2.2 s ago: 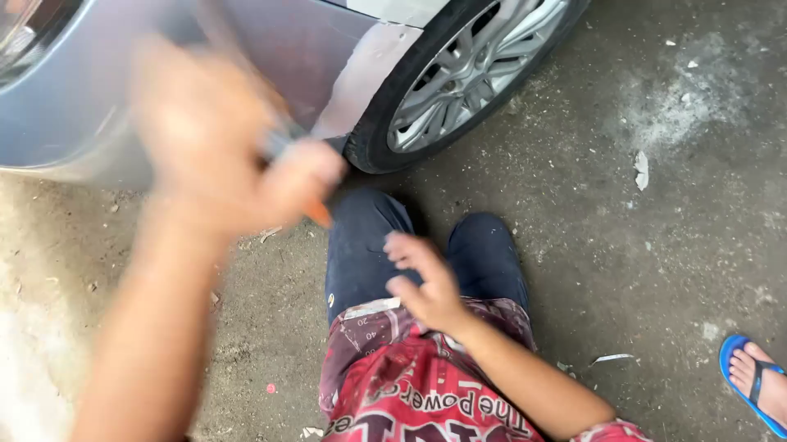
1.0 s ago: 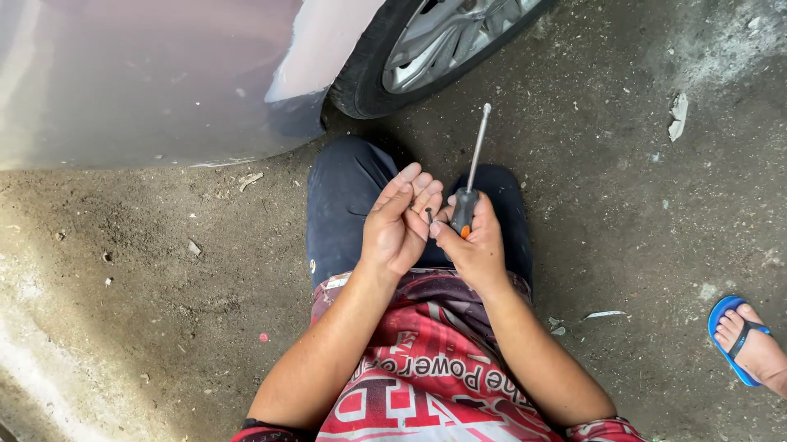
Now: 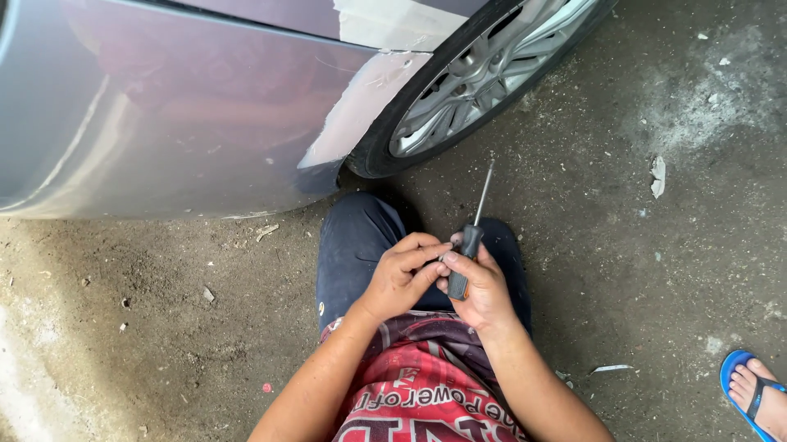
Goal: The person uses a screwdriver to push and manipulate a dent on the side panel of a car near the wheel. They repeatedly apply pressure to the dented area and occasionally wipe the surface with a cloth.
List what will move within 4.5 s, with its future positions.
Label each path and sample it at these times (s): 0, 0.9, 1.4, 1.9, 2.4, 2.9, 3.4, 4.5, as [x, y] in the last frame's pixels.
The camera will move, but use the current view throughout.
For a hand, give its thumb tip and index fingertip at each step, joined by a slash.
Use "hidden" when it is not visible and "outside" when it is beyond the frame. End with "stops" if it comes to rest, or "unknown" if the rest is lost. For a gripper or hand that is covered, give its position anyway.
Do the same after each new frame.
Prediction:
black and orange screwdriver: [473, 231] [475, 263] [476, 258] [496, 210] [492, 206] [475, 206] [491, 185] [444, 197]
small black screw: [441, 258] [406, 179] [408, 169] [416, 77] [401, 70] [396, 61] [399, 42] [383, 59]
left hand: [435, 262]/[445, 242] [404, 173]/[414, 168] [408, 171]/[415, 160] [420, 94]/[436, 81] [406, 84]/[427, 71] [398, 78]/[430, 70] [395, 69]/[432, 58] [382, 64]/[408, 63]
right hand: [454, 254]/[459, 239] [488, 301]/[497, 270] [483, 293]/[495, 265] [500, 258]/[512, 220] [510, 247]/[493, 220] [522, 264]/[496, 210] [491, 270]/[501, 207] [457, 262]/[466, 205]

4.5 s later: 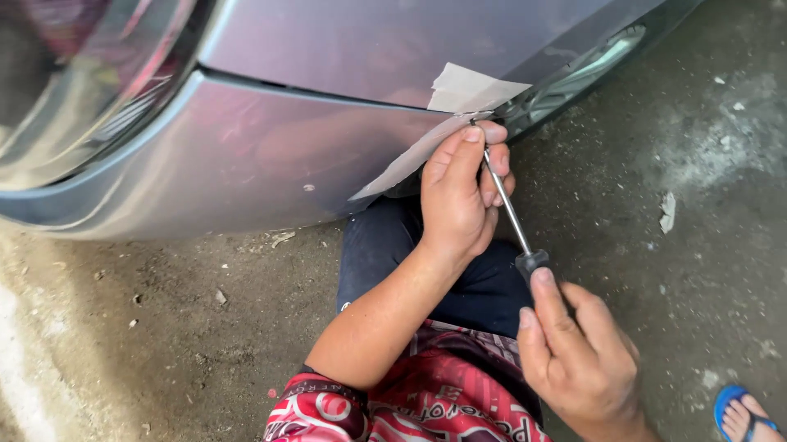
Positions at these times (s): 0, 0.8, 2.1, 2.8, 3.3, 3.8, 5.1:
black and orange screwdriver: [530, 259] [539, 279] [548, 249] [535, 244] [541, 246] [545, 241] [551, 222]
small black screw: [475, 125] [489, 136] [487, 124] [477, 124] [485, 126] [482, 125] [471, 114]
left hand: [472, 129]/[499, 133] [476, 143]/[514, 143] [509, 175]/[545, 176] [487, 160]/[526, 158] [529, 194]/[556, 192] [518, 178]/[544, 180] [534, 221]/[559, 186]
right hand: [535, 316]/[553, 269] [543, 345]/[561, 300] [569, 333]/[593, 273] [592, 316]/[586, 278] [571, 310]/[601, 280] [618, 322]/[575, 295] [641, 271]/[580, 244]

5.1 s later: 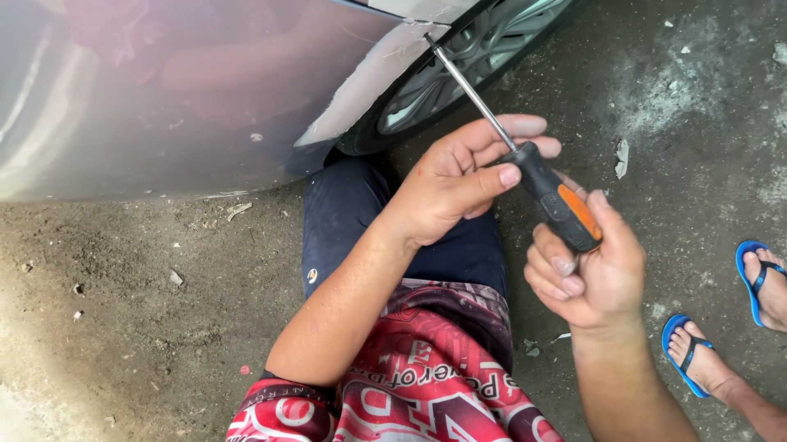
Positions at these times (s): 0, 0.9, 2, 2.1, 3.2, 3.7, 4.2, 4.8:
black and orange screwdriver: [519, 155] [504, 155] [499, 148] [502, 144] [501, 143] [497, 163] [489, 159] [491, 156]
left hand: [502, 154]/[525, 117] [520, 174]/[520, 158] [521, 156]/[514, 160] [521, 151]/[509, 161] [519, 157]/[524, 145] [501, 150]/[518, 150] [488, 155]/[513, 136] [506, 168]/[517, 164]
right hand: [610, 195]/[549, 175] [581, 218]/[561, 185] [597, 209]/[580, 172] [591, 210]/[574, 173] [581, 200]/[554, 176] [580, 188]/[529, 172] [548, 205]/[538, 180] [535, 228]/[536, 177]

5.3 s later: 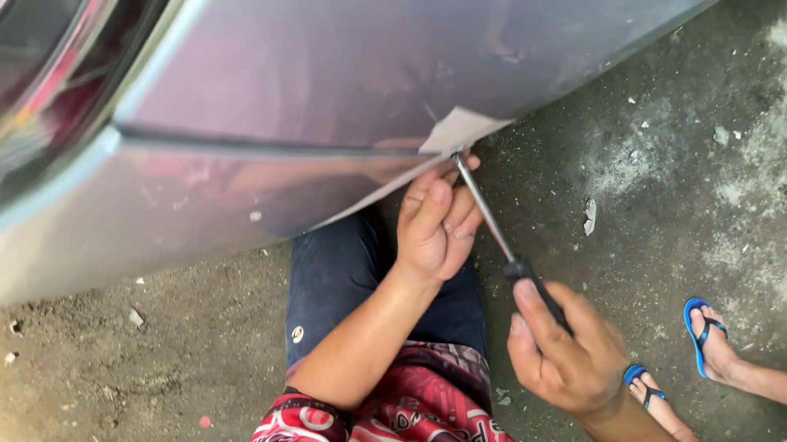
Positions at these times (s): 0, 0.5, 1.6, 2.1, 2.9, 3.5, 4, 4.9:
black and orange screwdriver: [515, 266] [485, 246] [514, 246] [510, 240] [521, 233] [514, 233] [512, 229] [527, 231]
small black screw: [455, 155] [425, 134] [439, 144] [439, 142] [463, 141] [459, 134] [451, 131] [469, 141]
left hand: [440, 186]/[461, 152] [412, 161]/[427, 135] [411, 170]/[427, 143] [497, 219]/[497, 212] [507, 214]/[526, 195] [492, 215]/[512, 193] [494, 205]/[516, 185] [488, 200]/[507, 177]
right hand: [523, 315]/[523, 282] [540, 279]/[497, 286] [587, 289]/[536, 254] [533, 294]/[549, 253] [601, 304]/[547, 274] [538, 311]/[562, 267] [598, 297]/[535, 260] [631, 305]/[573, 275]

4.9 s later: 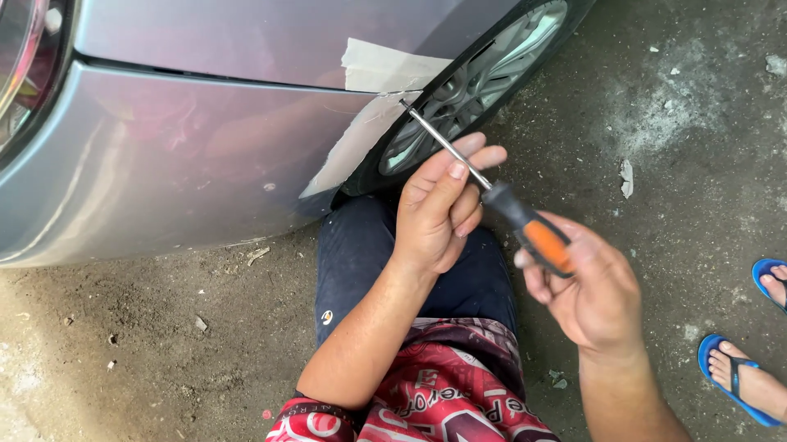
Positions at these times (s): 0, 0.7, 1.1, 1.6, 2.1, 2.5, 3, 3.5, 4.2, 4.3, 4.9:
black and orange screwdriver: [494, 192] [486, 197] [497, 196] [466, 197] [508, 246] [506, 188] [514, 190] [468, 212] [462, 216] [461, 217] [469, 233]
small black screw: [405, 104] [398, 107] [404, 108] [397, 106] [397, 106] [404, 114] [413, 127] [424, 142] [464, 139] [466, 142] [447, 124]
left hand: [457, 168]/[475, 145] [454, 163]/[460, 147] [461, 162]/[465, 147] [431, 147]/[458, 157] [477, 164]/[486, 118] [463, 163]/[454, 149] [421, 150]/[418, 141] [423, 178]/[433, 148] [471, 147]/[470, 197] [458, 128]/[466, 175] [432, 137]/[462, 143]
right hand: [596, 247]/[540, 227] [548, 261]/[559, 199] [532, 256]/[556, 207] [478, 204]/[476, 161] [478, 242]/[473, 232] [493, 188]/[490, 174] [498, 197]/[489, 189] [459, 214]/[451, 206] [450, 214]/[446, 208] [450, 215]/[446, 209] [456, 225]/[453, 223]

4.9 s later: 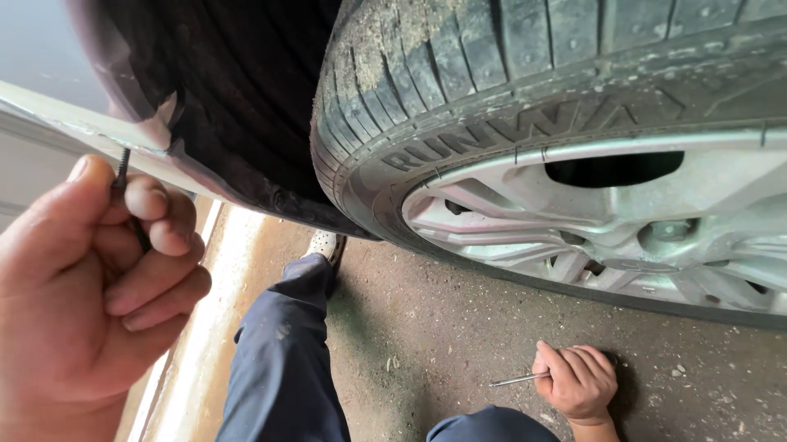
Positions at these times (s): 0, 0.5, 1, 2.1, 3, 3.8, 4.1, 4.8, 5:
black and orange screwdriver: [545, 374] [541, 366] [540, 367] [234, 267] [175, 168] [61, 181] [290, 392] [115, 302] [100, 311]
small black screw: [123, 171] [186, 117] [173, 137] [117, 147] [180, 107] [170, 106] [202, 110] [181, 120] [170, 119]
left hand: [82, 170]/[141, 210] [174, 149]/[162, 180] [181, 169]/[165, 203] [144, 181]/[94, 150] [102, 183]/[80, 156] [168, 114]/[179, 105] [199, 127]/[208, 121] [180, 139]/[181, 126] [170, 135]/[170, 121]
right hand: [544, 348]/[542, 341] [541, 341]/[541, 335] [539, 345]/[538, 338] [223, 234]/[261, 204] [166, 125]/[201, 144] [119, 157]/[95, 160] [268, 412]/[314, 380] [127, 346]/[68, 321] [114, 347]/[55, 324]

